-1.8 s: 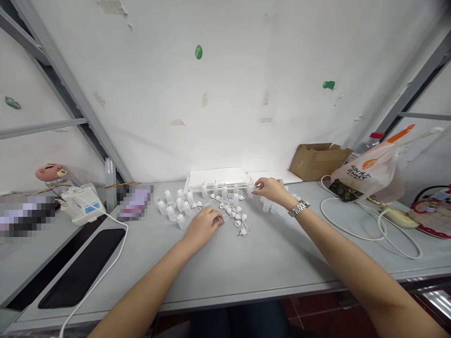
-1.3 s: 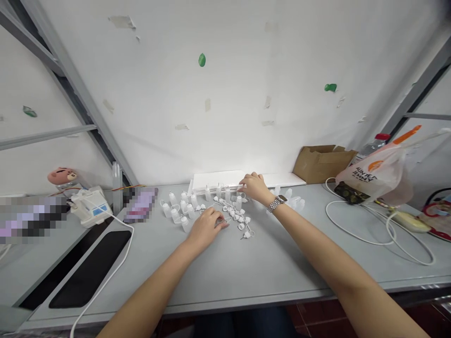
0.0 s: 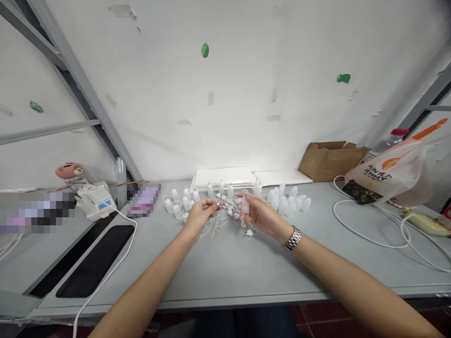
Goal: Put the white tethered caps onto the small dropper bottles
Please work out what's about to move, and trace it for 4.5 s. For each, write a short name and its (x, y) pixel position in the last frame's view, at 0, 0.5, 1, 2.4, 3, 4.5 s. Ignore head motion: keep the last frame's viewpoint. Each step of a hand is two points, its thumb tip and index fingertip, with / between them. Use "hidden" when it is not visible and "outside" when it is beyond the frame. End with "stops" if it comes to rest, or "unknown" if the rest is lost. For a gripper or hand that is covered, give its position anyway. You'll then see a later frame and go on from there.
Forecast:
small translucent dropper bottle: (245, 206) (233, 209) (234, 209) (233, 207) (251, 191) (243, 199)
left hand: (221, 203)/(218, 205) (224, 203)/(221, 205) (227, 206)/(221, 199) (225, 204)/(223, 194) (234, 215)/(235, 208) (228, 207)/(226, 203)
right hand: (245, 195)/(236, 195) (232, 212)/(231, 218) (232, 214)/(228, 204) (233, 214)/(230, 203) (247, 196)/(244, 197) (240, 204)/(236, 205)

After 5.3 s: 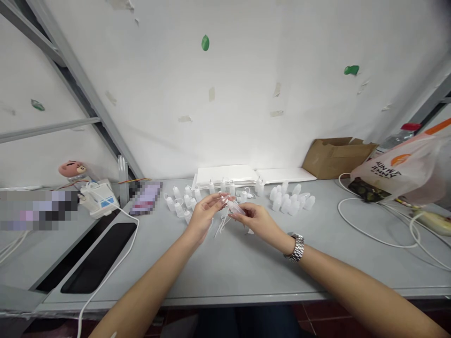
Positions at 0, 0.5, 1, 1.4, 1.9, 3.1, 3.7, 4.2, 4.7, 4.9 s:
small translucent dropper bottle: (235, 208) (236, 210) (237, 210) (236, 211) (236, 206) (237, 209) (238, 213) (231, 225) (238, 208) (238, 208)
white tethered cap: (226, 200) (230, 204) (232, 204) (231, 203) (227, 202) (230, 203) (230, 207) (222, 223) (230, 203) (230, 203)
right hand: (232, 214)/(234, 218) (232, 216)/(235, 218) (232, 215)/(237, 223) (236, 209)/(235, 217) (237, 212)/(236, 205) (234, 209)/(235, 210) (237, 205)/(236, 220) (230, 215)/(232, 234) (240, 200)/(235, 217) (241, 200)/(236, 215)

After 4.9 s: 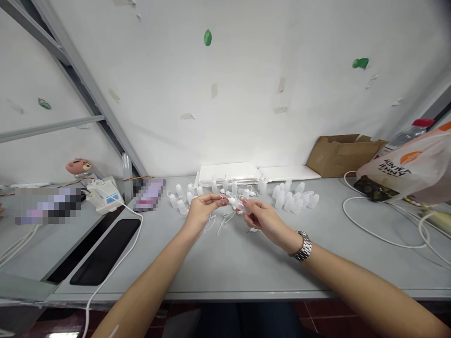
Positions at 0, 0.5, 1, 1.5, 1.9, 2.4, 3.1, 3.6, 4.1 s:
left hand: (227, 200)/(226, 198) (221, 192)/(225, 192) (224, 195)/(230, 197) (223, 194)/(229, 197) (225, 195)/(230, 198) (228, 201)/(231, 201) stops

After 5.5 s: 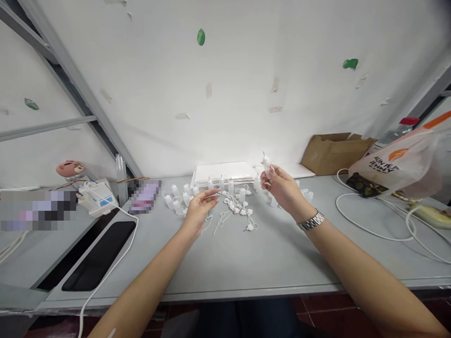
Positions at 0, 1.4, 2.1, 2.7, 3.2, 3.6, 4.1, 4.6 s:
small translucent dropper bottle: (267, 168) (260, 191) stops
white tethered cap: (265, 160) (259, 185) stops
small translucent dropper bottle: hidden hidden (275, 200) (274, 200) (268, 204) (264, 204) (235, 209) (234, 208)
left hand: (219, 200)/(218, 192) (225, 212)/(231, 211) (216, 205)/(218, 199) (220, 216)/(220, 212) (221, 213)/(222, 214) (221, 212)/(223, 212) (226, 200)/(226, 202) (228, 200)/(232, 201)
right hand: (269, 167)/(267, 172) (257, 195)/(263, 196) (270, 180)/(274, 183) (273, 200)/(275, 199) (269, 207)/(268, 208) (259, 209)/(262, 209) (236, 209)/(234, 215) (236, 212)/(235, 215)

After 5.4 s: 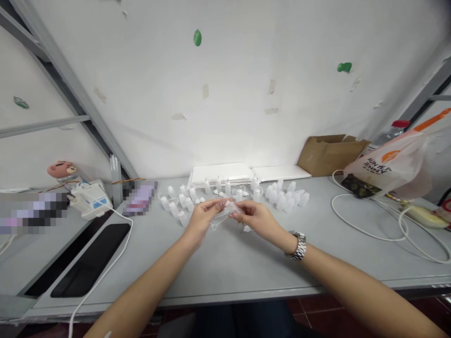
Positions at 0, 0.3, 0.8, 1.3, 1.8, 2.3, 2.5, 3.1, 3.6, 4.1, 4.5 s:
small translucent dropper bottle: (233, 207) (233, 208) (233, 208) (233, 208) (231, 204) (237, 198) (235, 199) (234, 200) (234, 201) (231, 206) (230, 210)
white tethered cap: hidden hidden hidden hidden hidden hidden hidden (218, 207) (218, 205) (220, 199) (223, 199)
left hand: (226, 202)/(229, 200) (226, 203)/(227, 201) (224, 202)/(226, 200) (225, 202)/(229, 200) (216, 194)/(226, 197) (212, 209)/(217, 208) (213, 209)/(217, 208) (219, 210)/(220, 207) (220, 207)/(221, 207) (221, 197)/(221, 200) (220, 200)/(218, 192)
right hand: (231, 215)/(230, 212) (231, 215)/(229, 208) (235, 216)/(233, 208) (230, 215)/(232, 218) (234, 211)/(231, 217) (238, 205)/(232, 208) (237, 206)/(230, 208) (236, 207)/(234, 214) (235, 207)/(234, 215) (233, 211)/(232, 219) (229, 216)/(232, 222)

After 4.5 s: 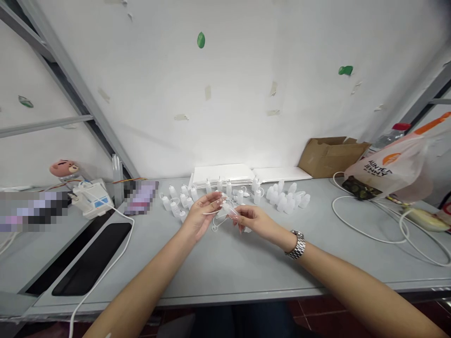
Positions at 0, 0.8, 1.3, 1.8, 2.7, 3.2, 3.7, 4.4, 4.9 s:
small translucent dropper bottle: (232, 210) (234, 209) (234, 209) (236, 210) (234, 209) (235, 211) (238, 219) (248, 198) (245, 200)
white tethered cap: (224, 199) (227, 204) (230, 203) (230, 203) (230, 204) (229, 207) (232, 214) (239, 196) (234, 201)
left hand: (222, 201)/(220, 193) (225, 202)/(226, 200) (226, 203)/(226, 199) (225, 203)/(225, 199) (226, 205)/(224, 204) (225, 204)/(224, 202) (231, 210)/(230, 202) (230, 209)/(232, 205) (224, 202)/(224, 199)
right hand: (231, 216)/(233, 223) (233, 215)/(235, 218) (237, 206)/(236, 214) (237, 203)/(237, 222) (234, 213)/(236, 219) (233, 213)/(234, 215) (236, 214)/(237, 225) (247, 195)/(246, 200) (242, 200)/(241, 200)

